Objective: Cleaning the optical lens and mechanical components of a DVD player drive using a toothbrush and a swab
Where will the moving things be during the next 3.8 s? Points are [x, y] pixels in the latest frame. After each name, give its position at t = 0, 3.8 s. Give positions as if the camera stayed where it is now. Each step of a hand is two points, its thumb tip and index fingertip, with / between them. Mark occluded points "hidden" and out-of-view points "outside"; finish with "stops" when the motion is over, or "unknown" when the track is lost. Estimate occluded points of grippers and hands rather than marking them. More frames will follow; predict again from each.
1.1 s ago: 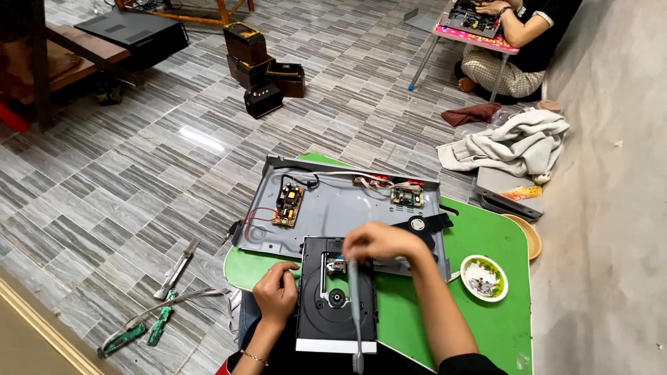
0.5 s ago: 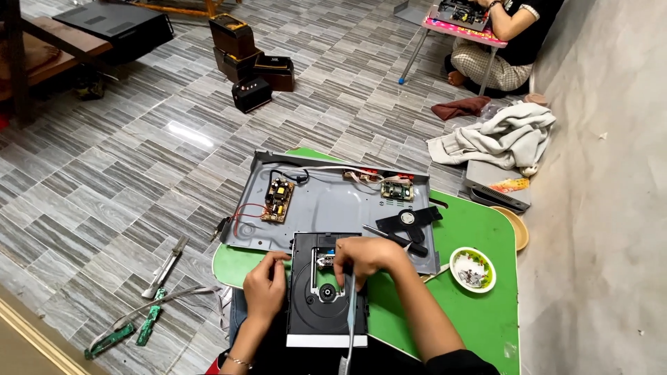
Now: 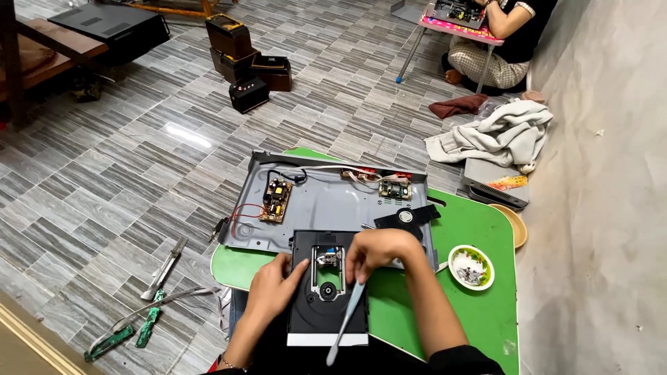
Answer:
light blue toothbrush: [347, 316] [394, 255]
black DVD drive mechanism: [328, 288] [325, 245]
right hand: [365, 279]/[350, 281] [400, 257]/[376, 243]

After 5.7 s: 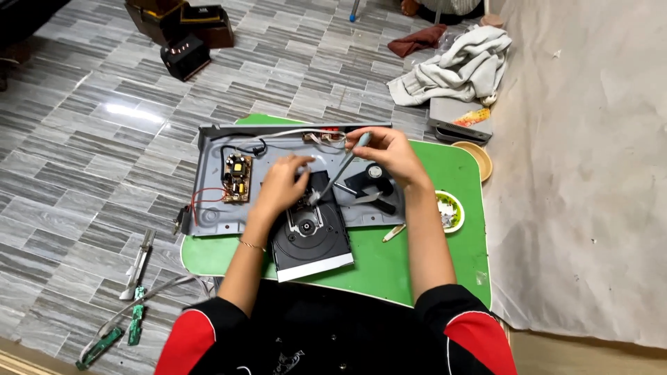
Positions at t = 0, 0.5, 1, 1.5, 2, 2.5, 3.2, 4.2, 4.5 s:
light blue toothbrush: [342, 169] [342, 181] [354, 206] [364, 188] [344, 196] [375, 139] [363, 202] [353, 207] [358, 189]
right hand: [352, 153]/[349, 135] [354, 152]/[348, 140] [349, 174]/[347, 166] [359, 152]/[357, 140] [339, 164]/[345, 158] [397, 105]/[406, 108] [353, 165]/[352, 159] [348, 173]/[352, 171] [363, 156]/[369, 156]

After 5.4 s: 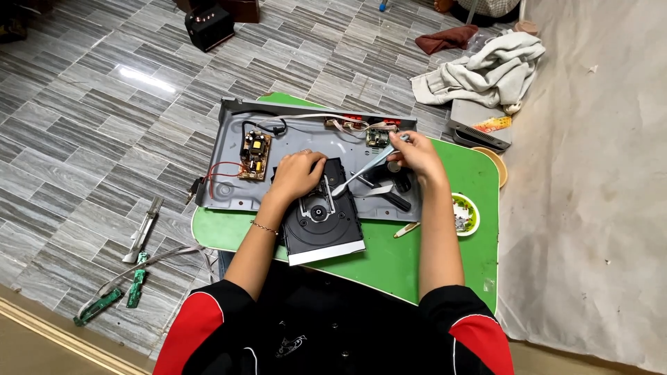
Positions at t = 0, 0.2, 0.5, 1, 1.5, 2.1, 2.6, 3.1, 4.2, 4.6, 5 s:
light blue toothbrush: [369, 166] [362, 178] [368, 159] [371, 156] [366, 156] [368, 168] [370, 172] [367, 184] [332, 197] [338, 193] [331, 200]
right hand: [391, 134]/[394, 138] [384, 145]/[384, 145] [392, 132]/[394, 132] [400, 129]/[401, 130] [396, 132]/[396, 133] [391, 140]/[391, 139] [392, 140]/[392, 141] [385, 150]/[384, 152] [348, 166]/[349, 167] [353, 163]/[354, 162] [346, 169]/[348, 169]

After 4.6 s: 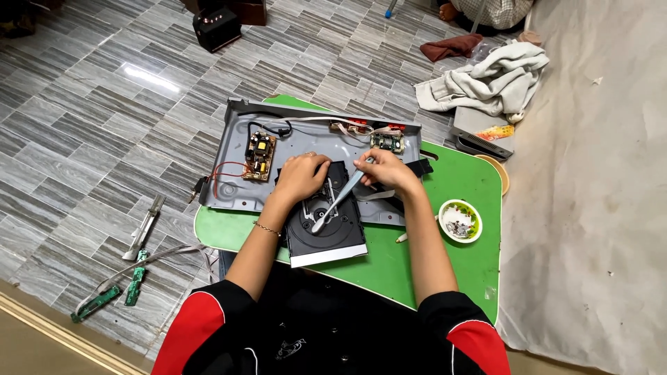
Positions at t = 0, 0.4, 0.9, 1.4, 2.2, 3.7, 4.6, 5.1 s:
light blue toothbrush: [342, 195] [335, 202] [335, 216] [346, 211] [338, 220] [337, 221] [371, 199] [381, 190]
right hand: [357, 165]/[358, 165] [350, 171]/[353, 171] [357, 186]/[363, 189] [375, 189]/[382, 196] [370, 199]/[374, 203] [368, 202]/[376, 207] [395, 184]/[398, 184] [411, 177]/[410, 179]

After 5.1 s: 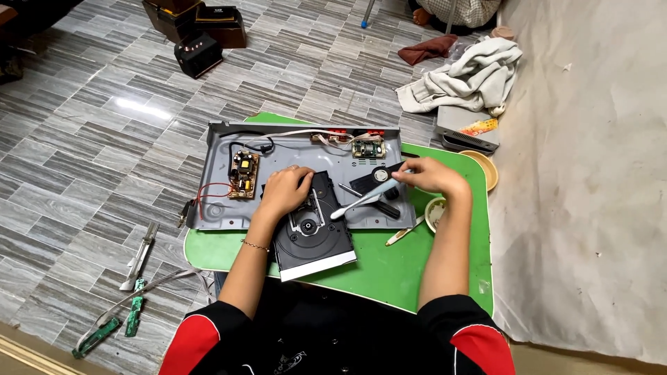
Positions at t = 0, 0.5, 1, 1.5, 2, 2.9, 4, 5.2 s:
light blue toothbrush: [370, 195] [368, 213] [372, 212] [387, 200] [383, 200] [386, 188] [371, 192] [360, 183]
right hand: [397, 179]/[397, 181] [396, 199]/[396, 195] [399, 197]/[400, 202] [417, 185]/[420, 192] [410, 185]/[409, 191] [418, 175]/[416, 179] [405, 181]/[405, 187] [389, 166]/[390, 169]

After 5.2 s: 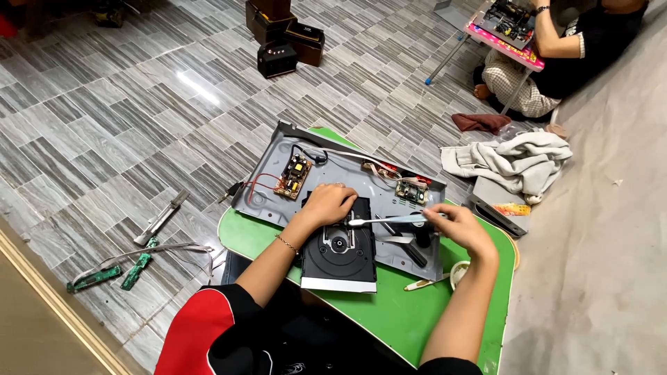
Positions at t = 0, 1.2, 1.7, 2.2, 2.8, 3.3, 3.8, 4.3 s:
light blue toothbrush: [394, 219] [385, 204] [378, 210] [369, 208] [387, 213] [385, 208] [351, 214] [353, 237]
left hand: [353, 198]/[354, 197] [345, 185]/[352, 187] [341, 177]/[348, 182] [345, 185]/[348, 190] [346, 187]/[348, 192] [347, 184]/[349, 187] [343, 174]/[349, 177] [342, 169]/[351, 173]
right hand: [428, 213]/[426, 216] [418, 212]/[414, 218] [405, 219]/[402, 224] [384, 216]/[383, 217] [411, 228]/[400, 219] [408, 228]/[399, 218] [364, 230]/[357, 218] [381, 255]/[369, 242]

